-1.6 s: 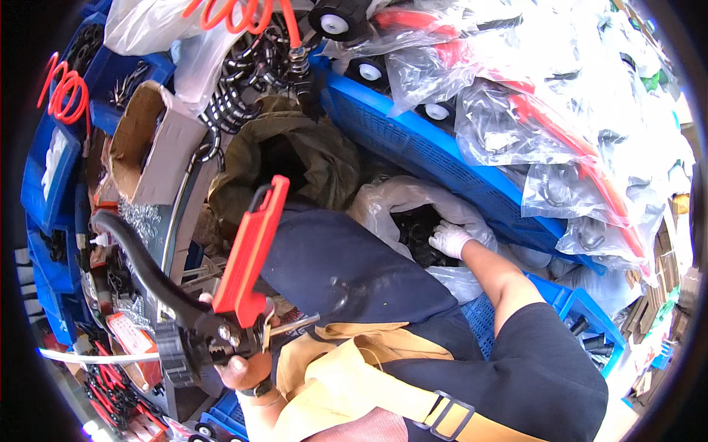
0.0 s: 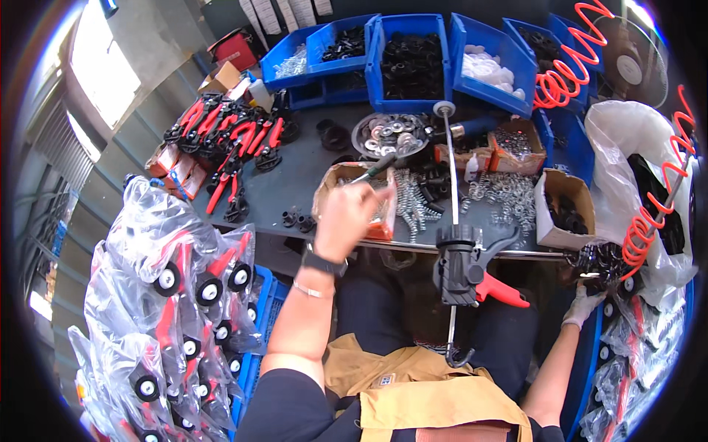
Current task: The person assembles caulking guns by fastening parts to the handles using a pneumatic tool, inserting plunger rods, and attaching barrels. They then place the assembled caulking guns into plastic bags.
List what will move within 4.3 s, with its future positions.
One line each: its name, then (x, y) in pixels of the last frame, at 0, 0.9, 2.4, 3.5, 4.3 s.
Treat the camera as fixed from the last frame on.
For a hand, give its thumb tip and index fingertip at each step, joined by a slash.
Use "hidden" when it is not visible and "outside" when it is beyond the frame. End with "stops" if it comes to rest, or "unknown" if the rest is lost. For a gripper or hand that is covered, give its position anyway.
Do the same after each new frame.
black pneumatic screwdriver: (600, 283) (597, 360) (544, 275) (547, 350) (552, 347)
left hand: (393, 195)/(377, 197) (334, 160)/(338, 154) (413, 262)/(414, 275) (435, 308)/(444, 308) (411, 296)/(434, 298)
right hand: (581, 281)/(605, 286) (583, 371)/(602, 362) (497, 278)/(553, 194) (500, 379)/(581, 292) (518, 369)/(595, 281)

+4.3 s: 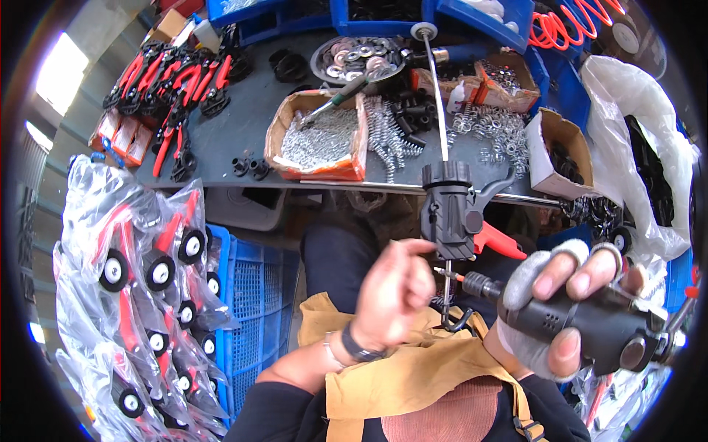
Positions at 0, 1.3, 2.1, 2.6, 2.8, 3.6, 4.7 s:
black pneumatic screwdriver: (581, 323) (589, 329) (565, 299) (570, 272) (582, 249) (601, 246) (601, 246)
left hand: (394, 249)/(421, 251) (441, 267)/(449, 276) (407, 224)/(410, 228) (441, 224)/(414, 242) (305, 140)/(306, 144) (398, 152)/(407, 120) (599, 281)/(628, 240)
right hand: (554, 356)/(641, 254) (566, 381)/(655, 279) (542, 323)/(606, 220) (550, 281)/(596, 192) (543, 251)/(574, 221) (540, 431)/(542, 410) outside

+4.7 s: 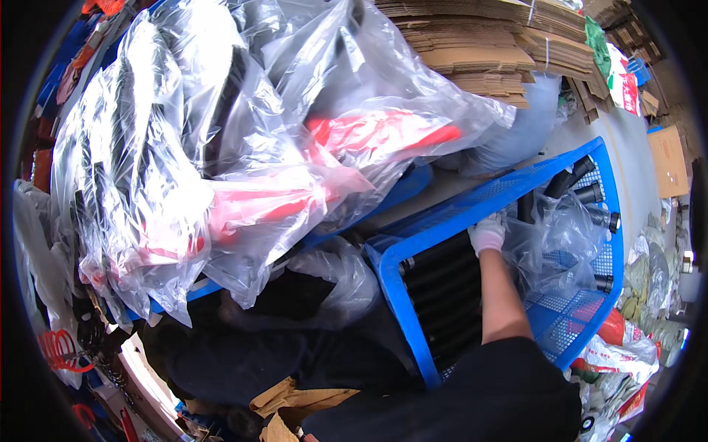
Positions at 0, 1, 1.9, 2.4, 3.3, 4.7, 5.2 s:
black caulking gun handle with red grip and plunger rod: hidden (179, 440) outside outside hidden outside outside
black tubular barrel: hidden (434, 332) (178, 439) outside outside outside outside
black barrel end cap: hidden hidden hidden hidden hidden (193, 431) (208, 438)
right hand: (473, 225)/(485, 208) (398, 334)/(378, 344) (195, 441)/(147, 435) outside (184, 340)/(178, 336) (216, 430)/(182, 440) (232, 441)/outside

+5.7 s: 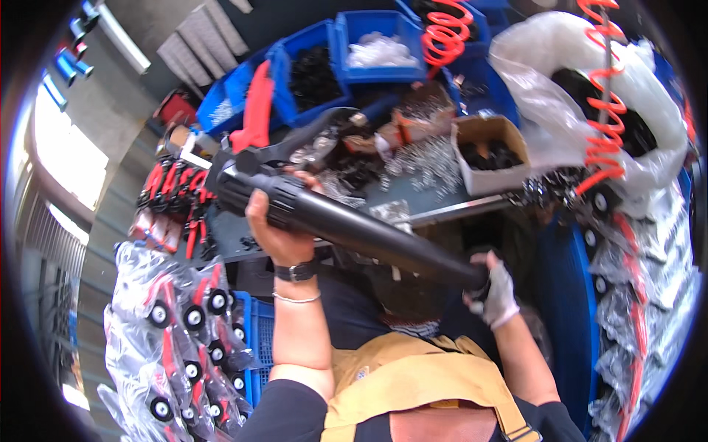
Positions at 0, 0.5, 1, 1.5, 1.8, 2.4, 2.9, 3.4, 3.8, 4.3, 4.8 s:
black caulking gun handle with red grip and plunger rod: (243, 182) (413, 235) (437, 288) (446, 288) (447, 289) (449, 285) (671, 149) hidden hidden hidden (605, 149)
black tubular barrel: (382, 240) (300, 307) (317, 321) (329, 316) (332, 315) (339, 318) (588, 243) (590, 294) (592, 300) (611, 317) (600, 316)
black barrel end cap: (481, 278) (430, 297) (353, 317) (258, 330) (260, 330) (275, 337) (517, 281) (524, 278) (523, 281) (546, 356) (562, 409)
clear plastic bag: hidden hidden hidden hidden hidden hidden (563, 141) (550, 164) (550, 147) (562, 135) (533, 121)
left hand: (252, 196)/(286, 169) (385, 264)/(394, 212) (404, 323)/(438, 279) (411, 322)/(449, 281) (412, 323)/(451, 283) (415, 311)/(449, 252) (559, 110)/(562, 112) (525, 152)/(528, 151) (550, 124)/(550, 115) (534, 120)/(549, 121) (495, 99)/(549, 66)
right hand: (492, 258)/(479, 262) (474, 276)/(471, 230) (454, 333)/(429, 319) (467, 334)/(446, 326) (466, 332)/(442, 321) (493, 303)/(461, 306) (537, 259)/(561, 234) (551, 292)/(601, 263) (555, 297)/(602, 271) (558, 350)/(593, 302) (566, 387)/(584, 330)

